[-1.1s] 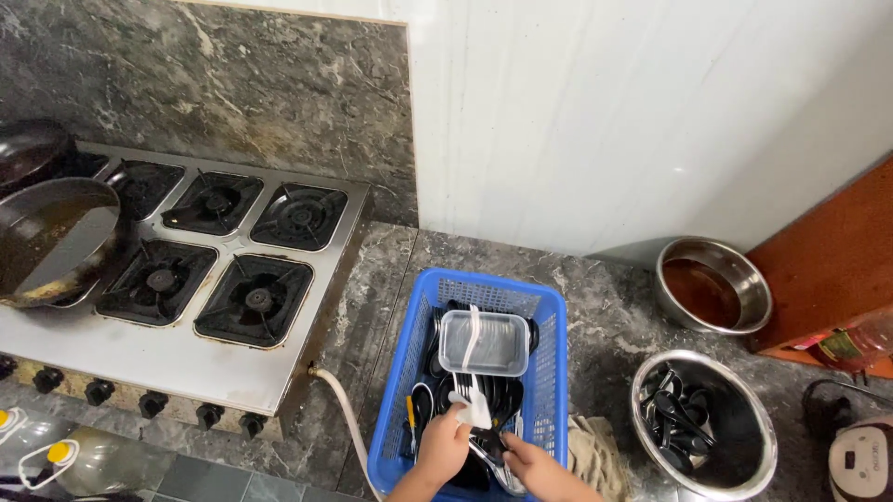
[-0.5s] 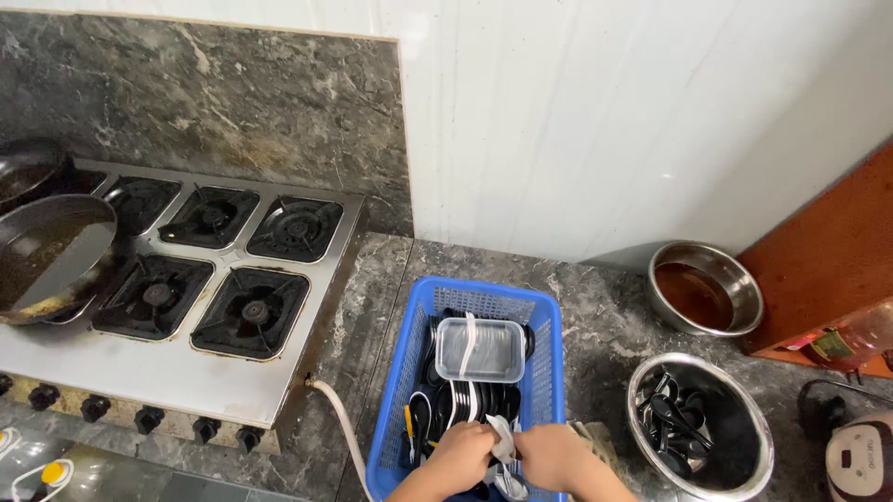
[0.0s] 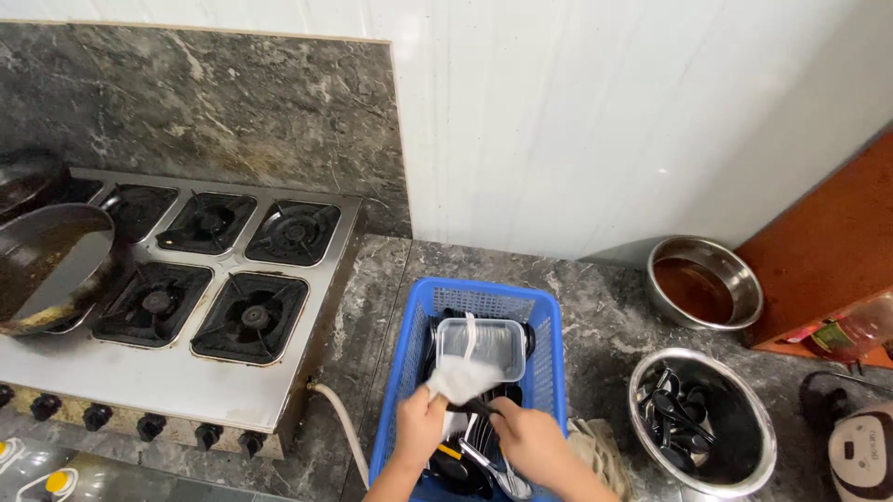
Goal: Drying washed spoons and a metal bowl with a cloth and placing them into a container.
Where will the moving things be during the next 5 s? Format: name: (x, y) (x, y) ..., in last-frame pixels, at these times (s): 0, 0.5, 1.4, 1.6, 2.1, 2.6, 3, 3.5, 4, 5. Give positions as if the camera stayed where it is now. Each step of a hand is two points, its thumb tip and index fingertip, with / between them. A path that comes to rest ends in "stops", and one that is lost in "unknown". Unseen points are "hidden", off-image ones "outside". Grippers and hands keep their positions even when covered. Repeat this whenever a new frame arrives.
white cloth: (462, 378) (471, 362) (477, 374) (460, 366) (504, 397) (478, 362) (495, 400) (486, 370) (475, 356) (503, 388)
black spoon: (481, 406) (490, 388) hidden hidden hidden (473, 352) (518, 417) (523, 391) (517, 391) (511, 462)
left hand: (448, 392)/(448, 383) (469, 386)/(466, 375) (471, 382)/(468, 363) (459, 369)/(464, 362) (494, 403)/(494, 399) (477, 373)/(489, 367) (477, 407)/(475, 398) (475, 372)/(472, 363) (468, 364)/(473, 356) (503, 387)/(520, 403)
right hand: (491, 419)/(492, 411) (489, 398)/(485, 392) (482, 417)/(482, 394) (483, 414)/(479, 400) (531, 412)/(523, 405) (497, 401)/(488, 385) (524, 424)/(519, 415) (533, 401)/(523, 388) (521, 403)/(517, 397) (548, 376)/(541, 378)

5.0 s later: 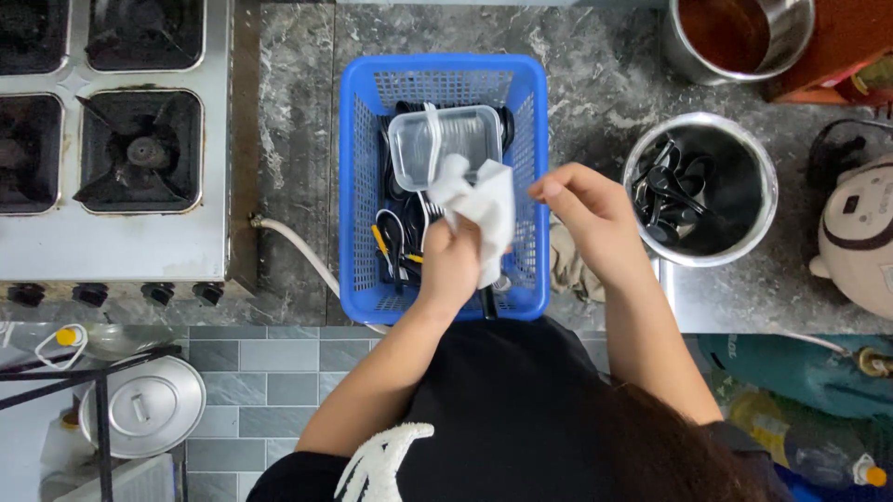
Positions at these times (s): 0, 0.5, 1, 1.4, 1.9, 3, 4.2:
white cloth: (477, 206) (478, 215) (521, 247) (476, 229) (416, 237) (445, 169) (382, 237)
black spoon: (487, 286) (499, 195) (590, 196) (730, 224) hidden hidden hidden
wide-rimmed steel bowl: (699, 188) (699, 188) (699, 188) (699, 188) (704, 190) (513, 144) (583, 116)
pile of black spoons: (671, 187) (671, 187) (671, 187) (671, 187) (671, 187) (515, 171) (461, 246)
left hand: (477, 208)/(498, 221) (479, 221)/(480, 202) (521, 253)/(513, 253) (474, 222)/(477, 228) (421, 230)/(425, 224) (453, 198)/(453, 179) (372, 244)/(369, 223)
right hand: (539, 197)/(528, 198) (509, 211)/(503, 164) (639, 171)/(642, 158) (770, 235)/(771, 226) (721, 251)/(753, 262) (565, 214)/(576, 226) (603, 196)/(625, 176)

